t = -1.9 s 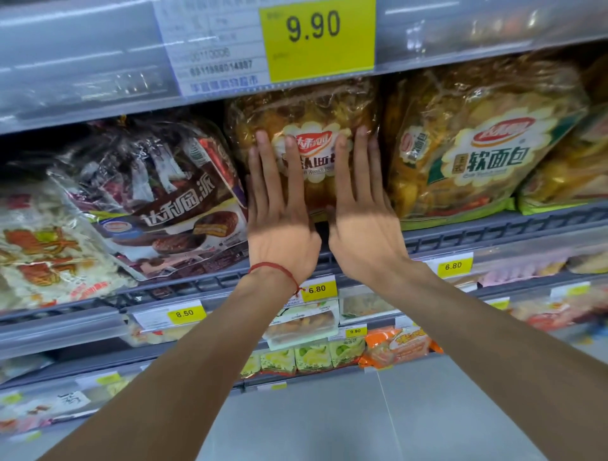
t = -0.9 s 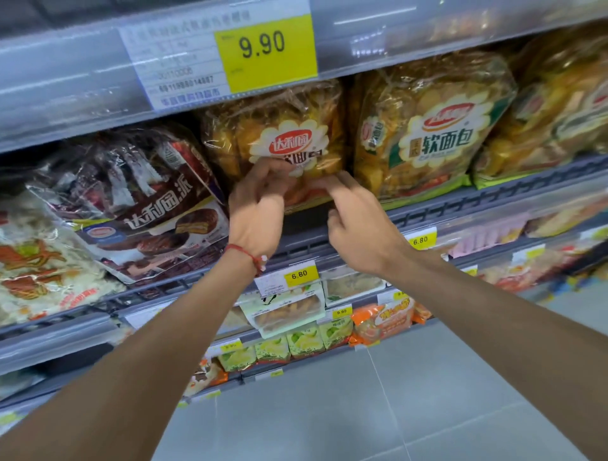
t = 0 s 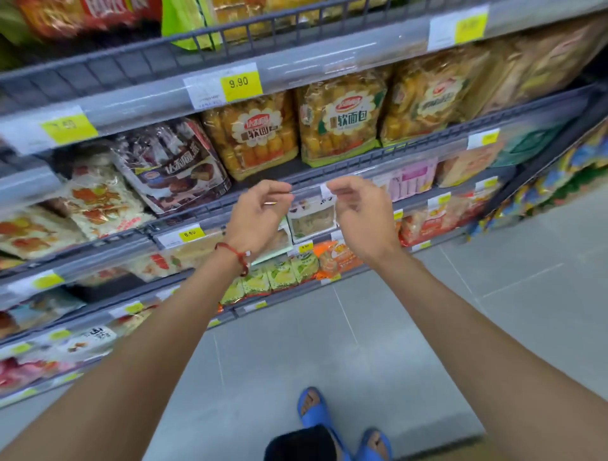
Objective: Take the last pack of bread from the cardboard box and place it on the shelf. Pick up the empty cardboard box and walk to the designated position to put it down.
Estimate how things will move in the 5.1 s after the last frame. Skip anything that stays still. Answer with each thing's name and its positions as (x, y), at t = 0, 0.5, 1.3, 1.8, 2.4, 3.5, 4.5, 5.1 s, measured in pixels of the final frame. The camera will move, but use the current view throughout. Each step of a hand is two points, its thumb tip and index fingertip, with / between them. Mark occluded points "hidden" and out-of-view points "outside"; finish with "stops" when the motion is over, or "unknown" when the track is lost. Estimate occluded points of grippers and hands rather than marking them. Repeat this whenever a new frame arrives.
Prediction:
left hand: (288, 199)/(292, 190) (301, 349)/(319, 334) outside outside outside outside outside unknown
right hand: (346, 202)/(330, 185) (356, 361)/(347, 337) outside outside outside outside outside unknown

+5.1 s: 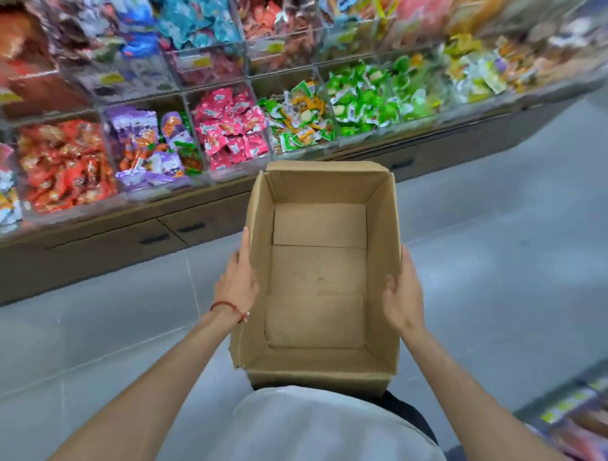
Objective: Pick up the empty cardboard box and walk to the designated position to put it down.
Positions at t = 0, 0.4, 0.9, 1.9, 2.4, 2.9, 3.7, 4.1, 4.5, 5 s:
open brown cardboard box: (318, 271) (444, 262) (561, 227) outside outside outside outside outside (607, 25) (549, 65)
left hand: (250, 276)/(242, 227) (386, 234)/(408, 187) (533, 192)/(545, 152) outside outside outside outside outside (601, 25)/(593, 8) (546, 67)/(538, 52)
right hand: (395, 280)/(399, 245) (519, 296)/(542, 269) outside outside outside outside outside outside outside (564, 64)/(566, 52)

